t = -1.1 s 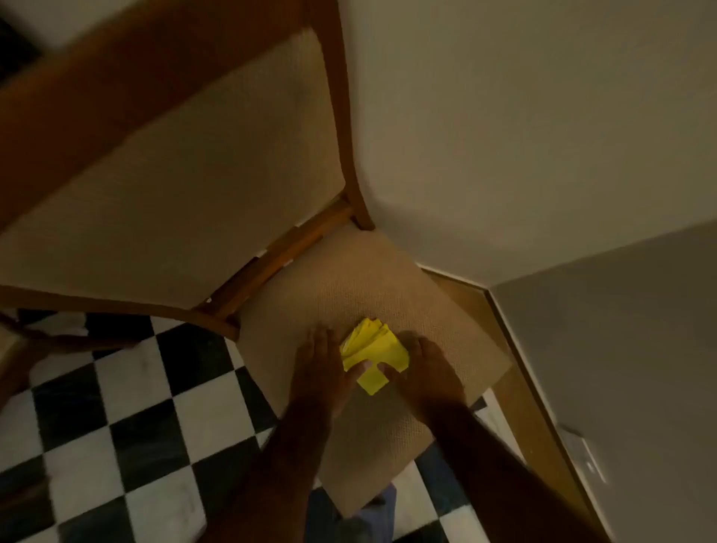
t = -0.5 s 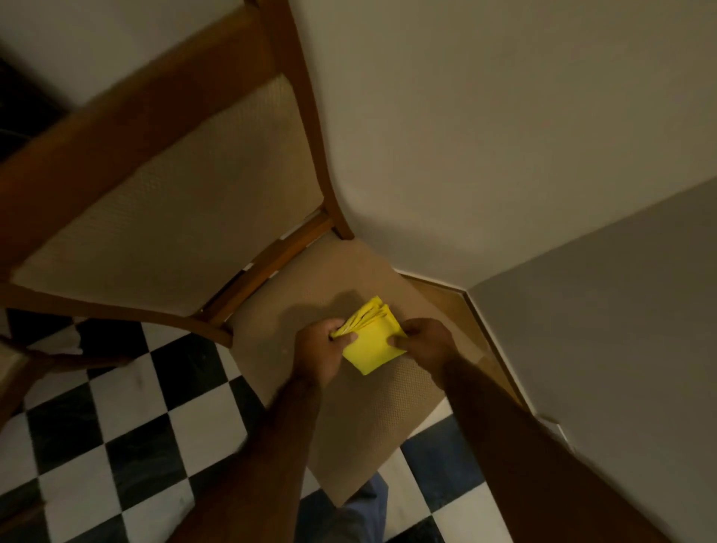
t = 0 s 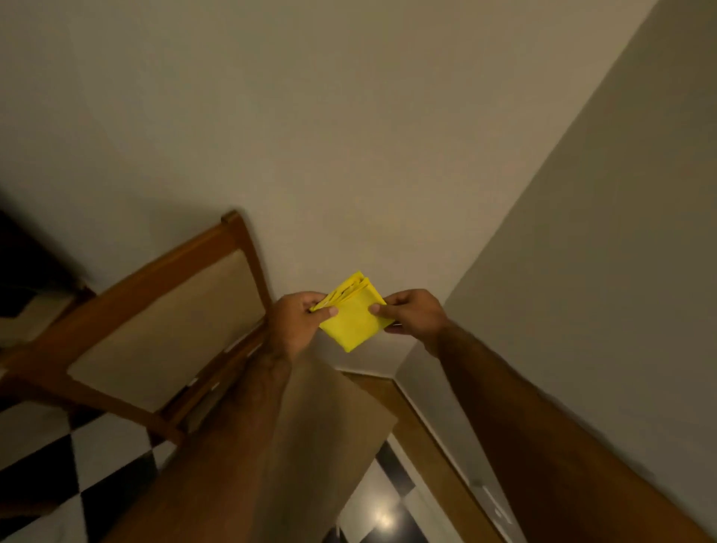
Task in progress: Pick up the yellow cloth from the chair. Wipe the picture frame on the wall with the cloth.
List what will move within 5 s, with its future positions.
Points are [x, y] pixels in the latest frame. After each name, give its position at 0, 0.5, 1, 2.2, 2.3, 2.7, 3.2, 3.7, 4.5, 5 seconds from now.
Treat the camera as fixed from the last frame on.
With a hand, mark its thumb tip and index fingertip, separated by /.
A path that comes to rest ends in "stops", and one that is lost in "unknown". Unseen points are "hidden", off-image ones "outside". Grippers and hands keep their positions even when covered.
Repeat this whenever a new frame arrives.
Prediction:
folded yellow cloth: [353, 311] [604, 104] hidden hidden hidden hidden hidden hidden hidden hidden
left hand: [335, 310]/[333, 302] [560, 103]/[550, 83] unknown
right hand: [376, 308]/[381, 310] [675, 105]/[664, 111] unknown

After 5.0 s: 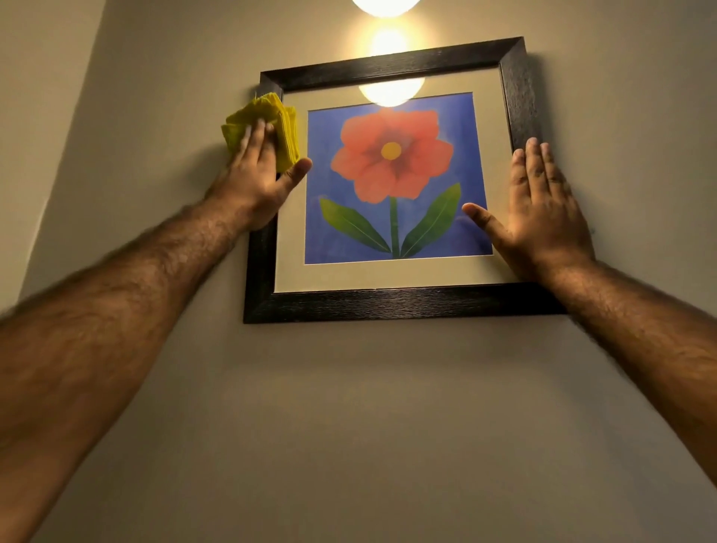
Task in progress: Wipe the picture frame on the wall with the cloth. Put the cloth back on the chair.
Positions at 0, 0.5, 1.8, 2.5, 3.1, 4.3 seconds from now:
folded yellow cloth: [262, 131] [255, 242] [257, 202] [257, 257] [33, 436] hidden
left hand: [304, 164]/[265, 131] [299, 289]/[260, 237] [265, 241]/[262, 200] [238, 282]/[249, 243] outside unknown
right hand: [471, 204]/[530, 148] [470, 205]/[529, 149] [471, 209]/[531, 156] [241, 239]/[244, 249] [40, 422]/[64, 416] unknown

